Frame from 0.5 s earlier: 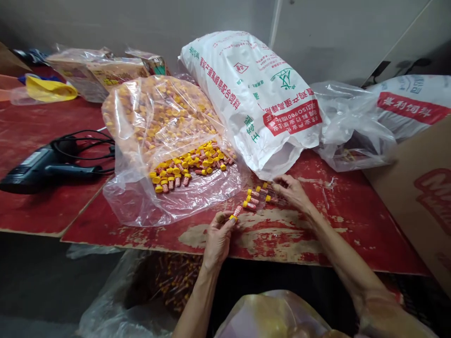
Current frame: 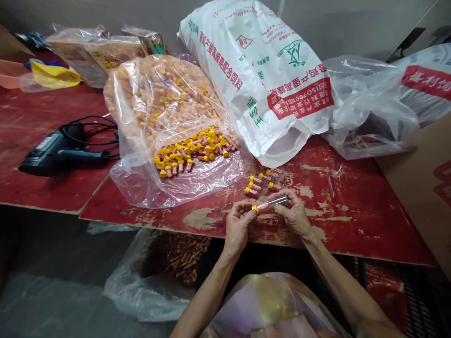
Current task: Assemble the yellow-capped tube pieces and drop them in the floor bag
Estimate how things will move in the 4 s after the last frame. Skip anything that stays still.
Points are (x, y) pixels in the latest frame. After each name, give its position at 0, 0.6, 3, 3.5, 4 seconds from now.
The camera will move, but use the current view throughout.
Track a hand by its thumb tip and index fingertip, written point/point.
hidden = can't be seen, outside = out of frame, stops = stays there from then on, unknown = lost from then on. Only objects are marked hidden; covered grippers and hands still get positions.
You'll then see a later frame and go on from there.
yellow-capped pink piece: (260, 207) (270, 216) hidden hidden hidden
clear plastic tube: (278, 201) (278, 219) hidden hidden hidden
left hand: (256, 210)/(251, 206) (261, 218)/(264, 209) unknown
right hand: (272, 207)/(276, 197) (264, 216)/(262, 212) unknown

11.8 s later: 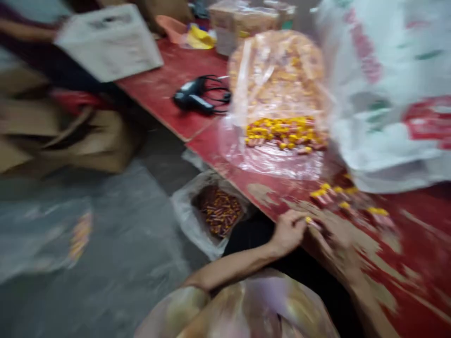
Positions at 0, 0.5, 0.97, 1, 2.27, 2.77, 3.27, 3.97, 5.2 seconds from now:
yellow-capped pink piece: hidden hidden hidden hidden (293, 184) (294, 188) (295, 192) (319, 213) (366, 251)

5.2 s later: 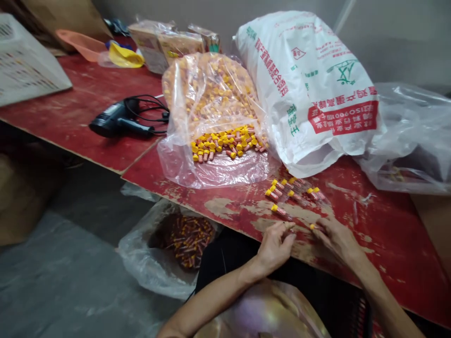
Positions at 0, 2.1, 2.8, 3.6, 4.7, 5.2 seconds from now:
yellow-capped pink piece: hidden (251, 200) (271, 215) hidden hidden hidden
bunch of yellow-capped tubes: hidden hidden hidden hidden (297, 215) (283, 215)
left hand: (291, 234)/(299, 224) (252, 203)/(250, 198) (266, 216)/(268, 209) (251, 207)/(254, 202) (276, 212)/(284, 202) (271, 218)/(279, 213)

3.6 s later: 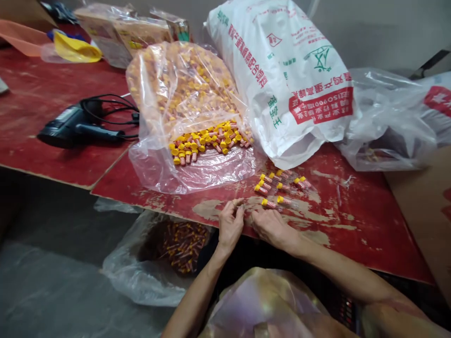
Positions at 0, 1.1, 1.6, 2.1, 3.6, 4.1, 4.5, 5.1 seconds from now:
bunch of yellow-capped tubes: hidden (288, 207) (276, 209) (250, 213) (238, 204) (188, 247) hidden hidden
left hand: (243, 206)/(246, 200) (268, 207)/(276, 196) (264, 214)/(272, 208) (257, 209)/(254, 207) (246, 193)/(241, 193) (193, 245)/(191, 241) unknown
right hand: (257, 223)/(255, 222) (293, 211)/(288, 206) (286, 214)/(284, 219) (262, 219)/(255, 208) (265, 193)/(259, 187) (201, 265)/(190, 247) (278, 196)/(273, 191) (289, 202)/(285, 200)

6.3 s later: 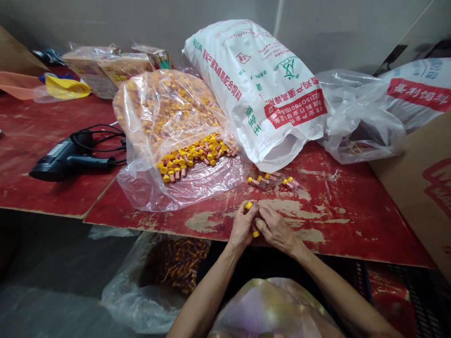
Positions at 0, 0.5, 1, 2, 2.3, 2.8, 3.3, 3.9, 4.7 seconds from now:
bunch of yellow-capped tubes: (253, 218) (249, 188) (260, 193) (266, 206) (252, 212) (172, 294) hidden hidden hidden
yellow-capped clear tube: hidden hidden hidden (310, 171) (310, 171) (310, 171) (316, 164) (313, 187) (273, 213)
yellow-capped clear tube: hidden hidden hidden (293, 184) (293, 184) (293, 184) (293, 184) (293, 183) (265, 212)
left hand: (257, 205)/(254, 205) (257, 186)/(259, 188) (258, 192)/(259, 189) (261, 205)/(264, 202) (257, 210)/(256, 206) (174, 263)/(177, 268) (171, 247)/(171, 250) (293, 188)/(297, 185) (267, 211)/(268, 208)
right hand: (263, 214)/(255, 204) (268, 188)/(269, 185) (270, 197)/(269, 196) (269, 201)/(267, 199) (265, 205)/(263, 201) (179, 297)/(169, 277) (315, 174)/(314, 168) (321, 190)/(317, 188) (274, 216)/(274, 214)

